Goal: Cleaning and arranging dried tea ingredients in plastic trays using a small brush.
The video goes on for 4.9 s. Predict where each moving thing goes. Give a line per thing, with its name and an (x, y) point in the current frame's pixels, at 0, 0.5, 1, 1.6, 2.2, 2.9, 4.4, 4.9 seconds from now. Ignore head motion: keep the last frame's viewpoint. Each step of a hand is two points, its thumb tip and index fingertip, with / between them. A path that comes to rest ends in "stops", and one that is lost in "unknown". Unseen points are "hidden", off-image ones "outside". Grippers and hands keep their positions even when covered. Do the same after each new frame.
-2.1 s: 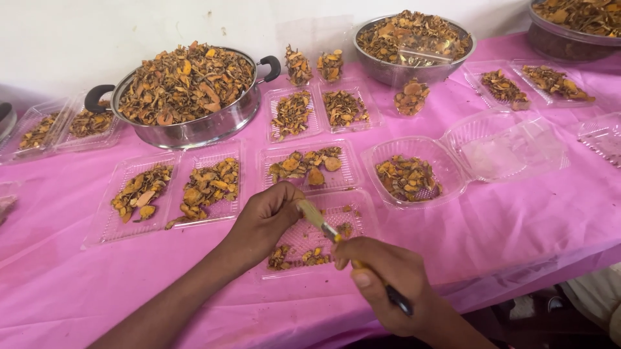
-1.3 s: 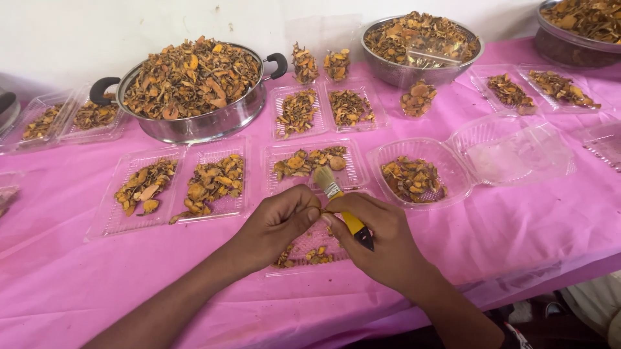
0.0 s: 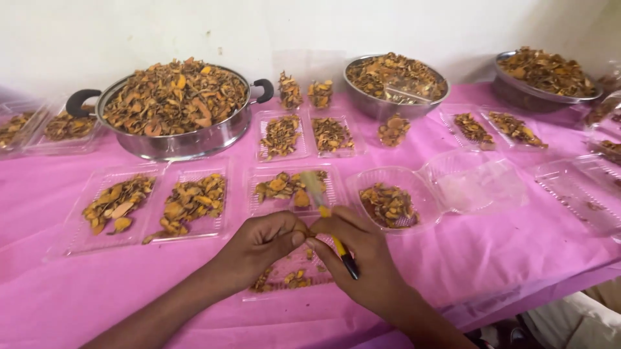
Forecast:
small brush with yellow and black handle: (330, 225) (389, 187) (311, 216) (343, 223) (349, 279) (332, 240) (360, 212) (308, 239)
small dried orange-brown tea piece: hidden hidden (290, 236) (293, 224) (292, 228) (309, 241) hidden hidden
left hand: (302, 233)/(303, 248) (281, 231)/(287, 225) (283, 244)/(286, 242) (284, 226)/(277, 234) (293, 225)/(287, 239) (302, 241)/(297, 254) (302, 239)/(295, 243) (262, 210)/(268, 208)
right hand: (313, 242)/(312, 233) (373, 199)/(358, 195) (299, 246)/(294, 243) (344, 226)/(330, 201) (368, 289)/(344, 263) (319, 252)/(310, 244) (344, 221)/(337, 218) (306, 269)/(279, 256)

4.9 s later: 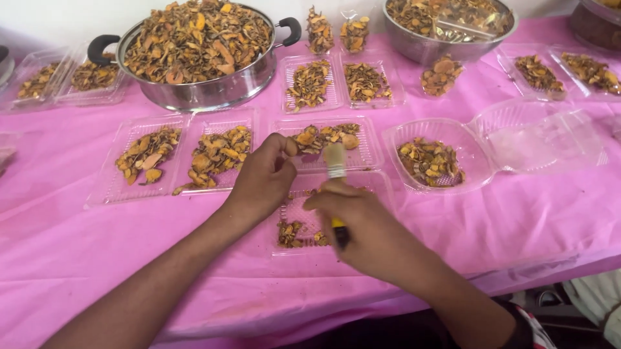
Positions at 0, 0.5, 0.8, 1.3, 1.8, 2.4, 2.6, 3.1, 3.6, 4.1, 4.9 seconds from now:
small brush with yellow and black handle: (338, 196) (308, 195) (309, 196) (318, 188) (363, 165) (390, 194) (364, 225) (374, 188) (363, 179) (393, 210) (364, 172)
small dried orange-brown tea piece: hidden hidden hidden hidden (326, 189) (317, 170) (316, 166) (323, 172) (333, 187) (324, 174) (334, 183)
left hand: (288, 164)/(295, 161) (291, 167)/(300, 157) (285, 163)/(297, 155) (295, 165)/(307, 163) (319, 192)/(322, 198) (312, 167)/(295, 182) (310, 164)/(296, 182) (317, 169)/(306, 185) (325, 188)/(323, 201) (318, 179)/(310, 189) (328, 187)/(327, 200)
right hand: (335, 227)/(306, 213) (288, 236)/(293, 234) (287, 232)/(284, 226) (298, 221)/(291, 216) (336, 194)/(327, 189) (414, 207)/(375, 185) (383, 226)/(349, 212) (358, 199)/(346, 188) (339, 188)/(336, 186) (397, 217)/(387, 192) (337, 187)/(336, 171)

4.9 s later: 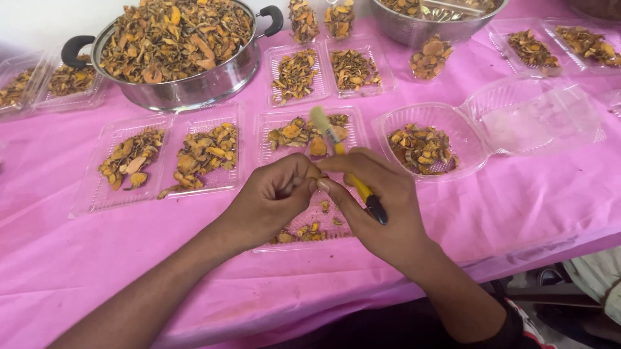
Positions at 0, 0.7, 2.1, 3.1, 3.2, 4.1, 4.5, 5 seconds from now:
small brush with yellow and black handle: (349, 165) (362, 175) (353, 170) (381, 240) (389, 217) (347, 184) (381, 228) (393, 223)
small dried orange-brown tea piece: hidden hidden (322, 189) (315, 180) (317, 185) (320, 191) (313, 179) (316, 176)
left hand: (316, 182)/(315, 196) (276, 174)/(284, 171) (317, 191)/(310, 200) (309, 174)/(300, 191) (311, 177)/(302, 194) (319, 202)/(310, 209) (310, 196)/(297, 200) (308, 192)/(298, 198)
right hand: (323, 182)/(320, 165) (355, 193)/(321, 186) (327, 195)/(320, 190) (401, 246)/(372, 232) (391, 234)/(372, 220) (328, 195)/(323, 185) (399, 240)/(384, 209) (392, 226)/(372, 208)

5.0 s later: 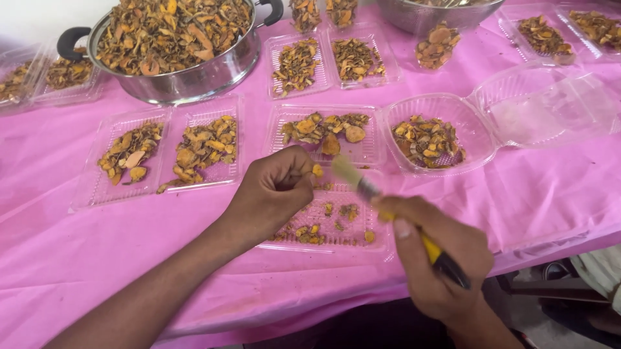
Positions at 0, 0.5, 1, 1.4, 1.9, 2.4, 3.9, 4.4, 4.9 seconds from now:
small brush with yellow and black handle: (396, 219) (421, 128) (405, 159) (350, 186) (355, 181) (394, 241) (358, 200) (374, 192) (403, 238)
small dried yellow tea piece: hidden hidden hidden (328, 198) (329, 197) (323, 177) (327, 200) (329, 192) (325, 186)
left hand: (309, 187)/(299, 193) (322, 213)/(315, 208) (308, 226)/(298, 231) (327, 194)/(319, 211) (325, 195)/(316, 210) (318, 186)/(308, 196) (324, 201)/(315, 208) (327, 199)/(321, 206) (322, 191)/(320, 199)
right hand: (395, 223)/(374, 203) (393, 146)/(391, 142) (397, 170)/(381, 164) (334, 206)/(332, 195) (342, 204)/(337, 190) (401, 236)/(381, 217) (332, 204)/(331, 198) (362, 194)/(355, 186) (417, 254)/(388, 219)

